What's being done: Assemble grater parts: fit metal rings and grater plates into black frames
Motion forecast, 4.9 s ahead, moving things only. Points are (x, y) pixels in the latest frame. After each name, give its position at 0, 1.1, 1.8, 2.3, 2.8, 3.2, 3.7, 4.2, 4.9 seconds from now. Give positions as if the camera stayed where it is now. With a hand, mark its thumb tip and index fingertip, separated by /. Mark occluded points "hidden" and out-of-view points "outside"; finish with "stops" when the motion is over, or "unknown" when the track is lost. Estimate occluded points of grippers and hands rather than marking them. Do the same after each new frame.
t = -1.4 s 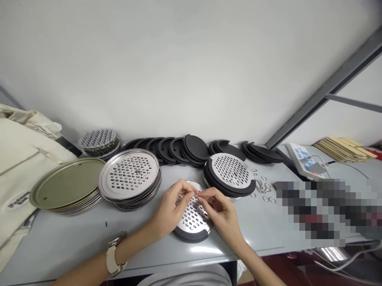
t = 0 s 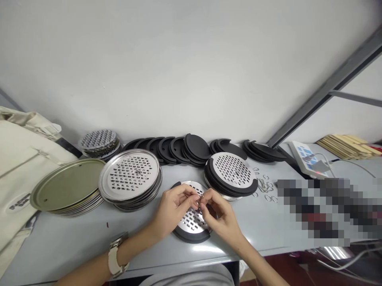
small metal ring clip: (199, 200) (196, 202) (190, 204) (191, 199) (193, 198) (193, 198) (194, 197) (193, 201) (194, 203)
left hand: (199, 197)/(198, 199) (195, 192)/(194, 197) (194, 191)/(191, 195) (193, 187)/(189, 191) (193, 189)/(190, 192) (192, 189)/(189, 193) (193, 191)/(190, 194) (194, 188)/(190, 193) (196, 190)/(192, 195)
right hand: (201, 205)/(203, 210) (198, 206)/(202, 209) (194, 212)/(192, 213) (197, 206)/(196, 208) (199, 204)/(195, 203) (198, 203)/(195, 202) (197, 200)/(196, 202) (196, 208)/(196, 209) (198, 208)/(197, 210)

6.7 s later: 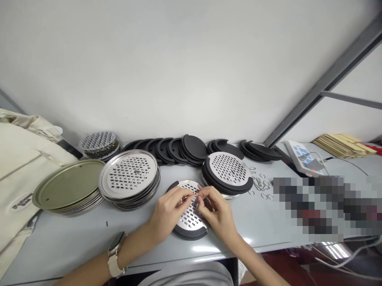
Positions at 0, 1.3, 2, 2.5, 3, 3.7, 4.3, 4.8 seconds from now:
left hand: (190, 197)/(194, 199) (190, 200)/(195, 199) (191, 204)/(196, 203) (191, 198)/(192, 196) (195, 211)/(203, 205) (196, 213)/(204, 209) (197, 215)/(201, 209) (199, 226)/(201, 218)
right hand: (201, 198)/(200, 201) (197, 202)/(194, 203) (197, 202)/(194, 203) (197, 204)/(192, 201) (196, 204)/(194, 203) (198, 199)/(197, 200) (199, 196)/(197, 199) (197, 196)/(200, 205)

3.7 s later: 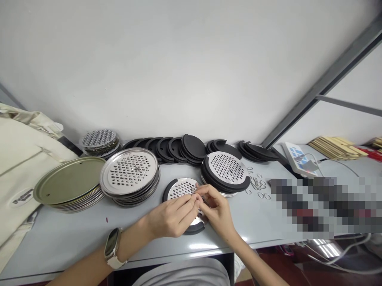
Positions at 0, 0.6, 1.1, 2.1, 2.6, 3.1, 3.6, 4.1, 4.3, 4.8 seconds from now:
small metal ring clip: (198, 196) (194, 193) (194, 195) (195, 195) (195, 198) (198, 199) (198, 201) (201, 201) (203, 202) (204, 202)
left hand: (195, 209)/(203, 205) (196, 212)/(200, 206) (197, 222)/(199, 215) (198, 221)/(198, 215) (198, 221)/(200, 214) (198, 222)/(201, 216) (197, 221)/(200, 215) (197, 219)/(200, 216) (197, 218)/(200, 215) (195, 213)/(199, 206)
right hand: (197, 197)/(196, 198) (198, 194)/(196, 197) (197, 194)/(199, 202) (198, 191)/(200, 199) (198, 196)/(199, 200) (200, 202)/(197, 199) (202, 197)/(199, 200) (204, 197)/(205, 204) (209, 199)/(208, 201) (206, 201)/(206, 206)

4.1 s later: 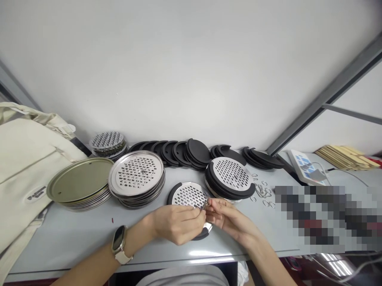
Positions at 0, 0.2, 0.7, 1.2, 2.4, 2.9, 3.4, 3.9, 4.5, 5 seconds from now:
small metal ring clip: (206, 206) (208, 206) (209, 207) (207, 207) (205, 205) (203, 203) (211, 207) (217, 222) (222, 216) (216, 213)
left hand: (202, 224)/(205, 221) (202, 223)/(205, 220) (200, 217)/(205, 210) (201, 219)/(205, 212) (202, 204)/(204, 205) (201, 201)/(201, 199) (201, 212)/(200, 185) (189, 249)/(182, 195) (177, 219)/(178, 204) (178, 201)/(179, 200)
right hand: (210, 202)/(210, 209) (215, 204)/(213, 207) (212, 206)/(211, 211) (210, 206)/(208, 206) (208, 206)/(206, 216) (205, 206)/(206, 213) (213, 204)/(212, 212) (222, 225)/(223, 234) (227, 220)/(226, 225) (224, 216)/(222, 221)

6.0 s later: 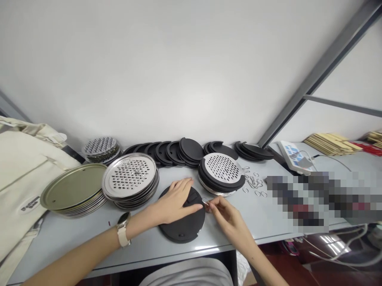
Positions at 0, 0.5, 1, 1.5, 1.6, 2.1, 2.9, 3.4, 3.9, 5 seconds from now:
small metal ring clip: (205, 203) (198, 199) (196, 197) (198, 201) (198, 200) (200, 198) (196, 196) stops
right hand: (211, 205)/(211, 210) (202, 200)/(206, 208) (199, 197)/(205, 207) (200, 204)/(205, 211) (201, 201)/(205, 209) (203, 198)/(201, 200) (200, 199)/(197, 196) (200, 199)/(196, 197) (199, 201)/(197, 201) (199, 200)/(194, 194)

